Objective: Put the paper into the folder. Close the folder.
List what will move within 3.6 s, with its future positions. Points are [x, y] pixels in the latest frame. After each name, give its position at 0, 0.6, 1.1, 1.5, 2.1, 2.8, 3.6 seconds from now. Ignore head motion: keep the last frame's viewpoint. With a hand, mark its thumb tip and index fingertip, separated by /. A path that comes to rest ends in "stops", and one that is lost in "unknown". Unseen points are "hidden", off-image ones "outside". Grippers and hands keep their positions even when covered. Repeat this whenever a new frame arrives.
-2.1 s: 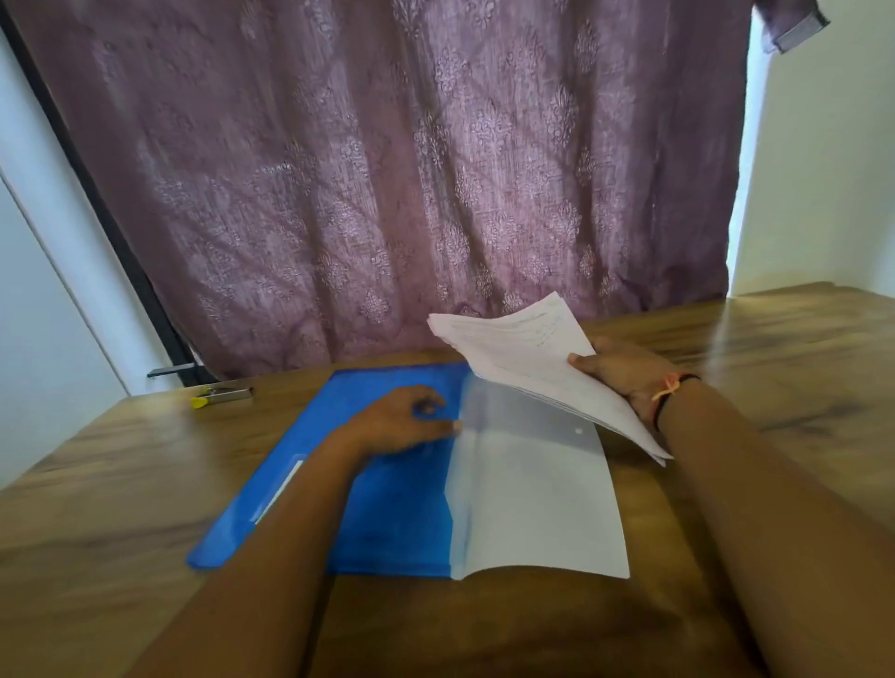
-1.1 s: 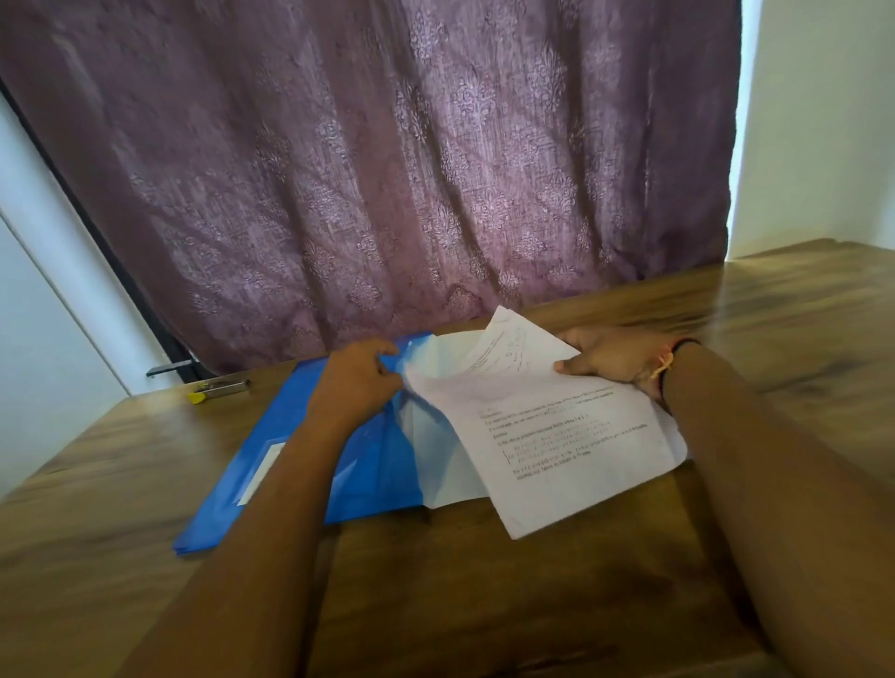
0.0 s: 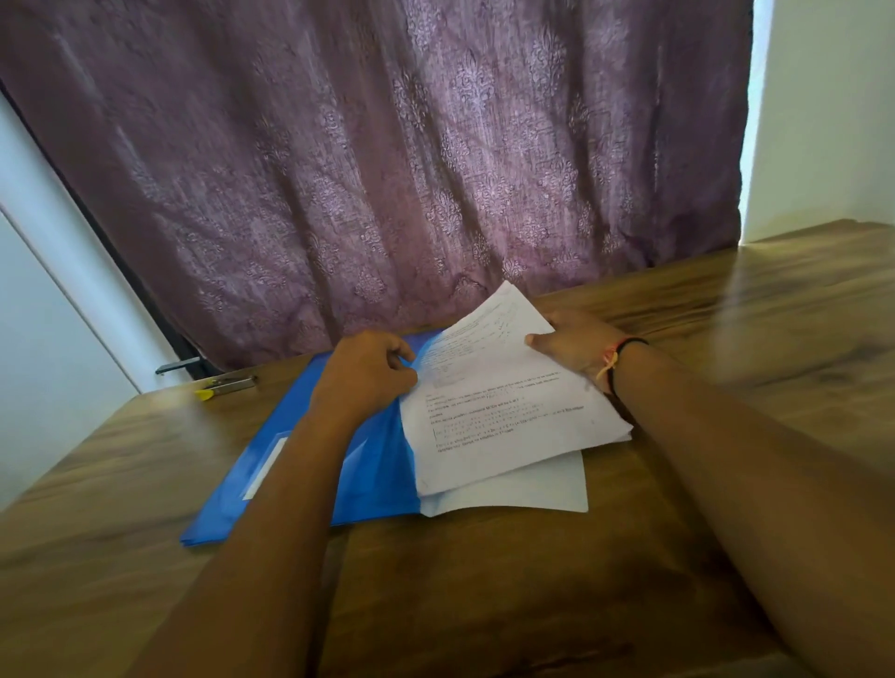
stack of printed white papers: [501, 398] [468, 386] [465, 413] [454, 418] [452, 411] hidden hidden
blue plastic folder with white flap: [361, 445] [365, 442] [368, 438] [378, 438] [373, 437] [380, 432] [386, 434]
left hand: [407, 373]/[411, 359] [414, 373]/[417, 359] [404, 362]/[410, 350] [418, 366]/[419, 353] [411, 350]/[407, 355] [302, 408]/[287, 431] [315, 413]/[294, 430]
right hand: [525, 336]/[517, 332] [513, 341]/[525, 347] [504, 379]/[484, 366] [450, 367]/[438, 369] [440, 398]/[449, 409] [457, 394]/[445, 389] [447, 389]/[454, 377]

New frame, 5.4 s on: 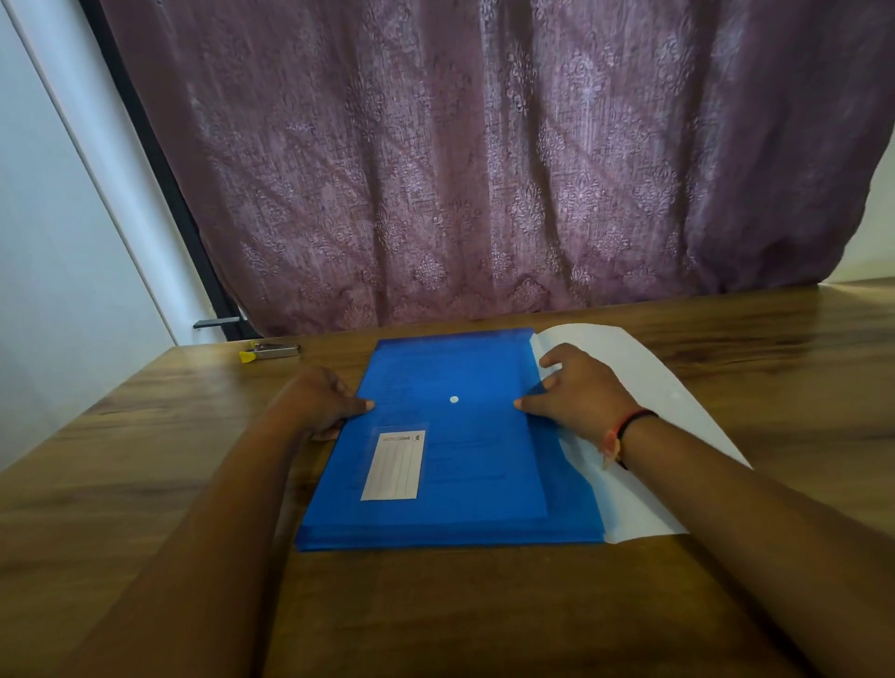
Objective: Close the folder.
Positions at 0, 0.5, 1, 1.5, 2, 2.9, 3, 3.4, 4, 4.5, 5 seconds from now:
blue plastic folder with white flap: [456, 433] [465, 432] [472, 432] [472, 432] [463, 434] [463, 432] [462, 431] [462, 433] [456, 425] [250, 466] [179, 480]
left hand: [374, 403]/[354, 408] [470, 410]/[453, 367] [471, 413]/[455, 378] [471, 413]/[455, 377] [438, 389]/[450, 377] [441, 403]/[448, 401] [441, 403]/[447, 398] [443, 402]/[443, 394] [392, 388]/[371, 389] [176, 419]/[137, 431] [107, 449]/[81, 457]
right hand: [512, 402]/[536, 369] [596, 380]/[642, 365] [614, 349]/[623, 365] [599, 332]/[583, 356] [503, 403]/[504, 333] [467, 415]/[447, 397] [473, 414]/[451, 398] [468, 418]/[449, 395] [524, 382]/[538, 384] [344, 425]/[339, 420] [258, 431]/[279, 430]

